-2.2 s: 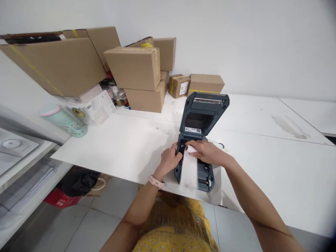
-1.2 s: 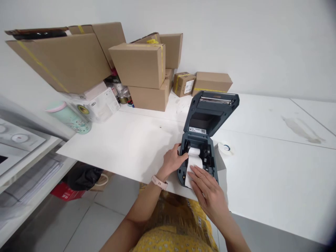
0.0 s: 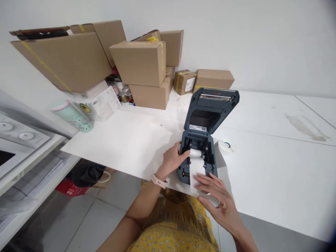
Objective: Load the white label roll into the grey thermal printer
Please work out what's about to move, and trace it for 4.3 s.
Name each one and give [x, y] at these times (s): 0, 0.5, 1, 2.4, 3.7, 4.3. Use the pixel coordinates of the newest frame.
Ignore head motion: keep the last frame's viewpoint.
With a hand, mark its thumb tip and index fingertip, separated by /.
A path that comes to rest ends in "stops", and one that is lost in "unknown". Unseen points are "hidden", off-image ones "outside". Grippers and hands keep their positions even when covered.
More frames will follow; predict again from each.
grey thermal printer with hinged lid: [210, 115] [210, 115] hidden [200, 156] [200, 154] [208, 147]
left hand: [189, 151]/[183, 143] [197, 184]/[180, 152] [195, 184]/[177, 152] [189, 178]/[178, 162] [199, 199]/[196, 216] [179, 160]/[180, 143]

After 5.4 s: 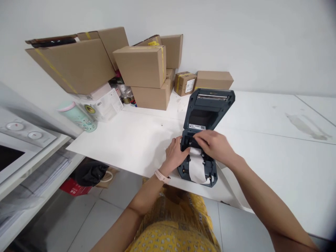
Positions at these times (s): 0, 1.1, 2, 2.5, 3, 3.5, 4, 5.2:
small white paper roll with black core: [196, 152] [250, 165] [233, 165] stops
large white label roll: [223, 144] [223, 144] [224, 145] [209, 142] [194, 145] [197, 146] stops
left hand: [188, 148]/[184, 137] [181, 147]/[183, 137] [182, 147]/[184, 138] [181, 147]/[184, 139] [182, 147]/[184, 139] [182, 147]/[184, 139] [182, 147]/[183, 138] [199, 212]/[202, 185]
right hand: [199, 137]/[195, 136] [245, 165]/[248, 157] [220, 150]/[220, 139] [205, 145]/[205, 134] [187, 151]/[190, 138] [185, 178]/[185, 161] [183, 184]/[181, 167] [240, 81]/[226, 83]

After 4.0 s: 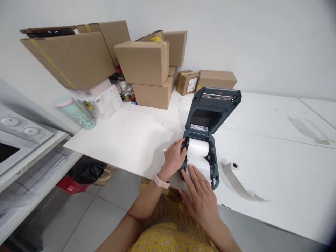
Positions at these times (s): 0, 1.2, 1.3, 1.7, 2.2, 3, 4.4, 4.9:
grey thermal printer with hinged lid: [211, 114] [211, 114] [210, 115] [203, 154] stops
left hand: [183, 148]/[184, 138] [199, 216]/[203, 189] [195, 208]/[202, 191] [197, 207]/[202, 208] [192, 202]/[198, 203] [203, 199]/[195, 208] [170, 176]/[175, 192] [173, 169]/[177, 169]
right hand: [183, 187]/[182, 170] [248, 81]/[232, 83] [244, 83]/[225, 89] [220, 180]/[215, 165] [214, 178]/[217, 169] [213, 174]/[229, 161] [210, 176]/[202, 166] [207, 173]/[203, 167]

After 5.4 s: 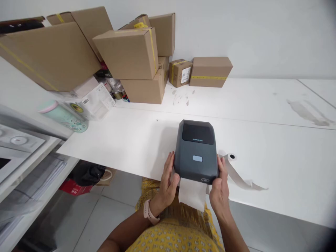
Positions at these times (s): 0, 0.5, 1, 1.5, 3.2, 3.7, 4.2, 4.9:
grey thermal printer with hinged lid: [197, 150] [208, 115] [204, 106] stops
small white paper roll with black core: [232, 159] [232, 159] [232, 159] hidden [235, 159] hidden hidden [188, 149]
large white label roll: hidden [194, 144] [194, 144] [192, 143] [223, 132] stops
left hand: [177, 173]/[173, 154] [180, 143]/[176, 131] [180, 146]/[179, 133] [177, 146]/[179, 136] [178, 146]/[178, 134] [178, 146]/[178, 134] stops
right hand: [217, 178]/[219, 158] [239, 118]/[238, 97] [224, 88]/[239, 69] [190, 147]/[187, 134] [230, 163]/[225, 152] unknown

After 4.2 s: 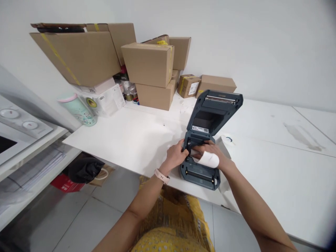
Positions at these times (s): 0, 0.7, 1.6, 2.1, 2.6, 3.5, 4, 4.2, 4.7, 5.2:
grey thermal printer with hinged lid: [213, 116] [213, 116] [213, 116] [213, 116] [213, 116] [208, 150] [202, 157] [203, 157] stops
left hand: [185, 150]/[185, 140] [187, 151]/[186, 141] [191, 150]/[188, 141] [191, 151]/[188, 141] [192, 153]/[184, 140] [195, 188]/[179, 160] [196, 162]/[184, 146] [197, 163]/[187, 147] [183, 171]/[179, 167] [210, 184]/[210, 207]

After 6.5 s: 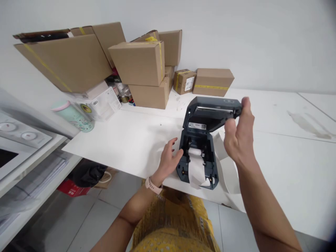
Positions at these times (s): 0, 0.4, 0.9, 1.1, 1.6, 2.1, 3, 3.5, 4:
small white paper roll with black core: [195, 153] [195, 153] [193, 151] [208, 153] [253, 158] [240, 159] stops
large white label roll: [221, 139] [221, 139] [221, 139] [221, 139] [221, 139] [221, 139] [234, 133] [194, 143] [195, 144]
left hand: [181, 149]/[178, 139] [187, 150]/[183, 135] [181, 150]/[181, 132] [181, 150]/[181, 132] [181, 149]/[184, 134] [181, 149]/[184, 134] [180, 151]/[182, 133] stops
right hand: [226, 121]/[244, 98] [214, 120]/[211, 113] [196, 151]/[189, 149] unknown

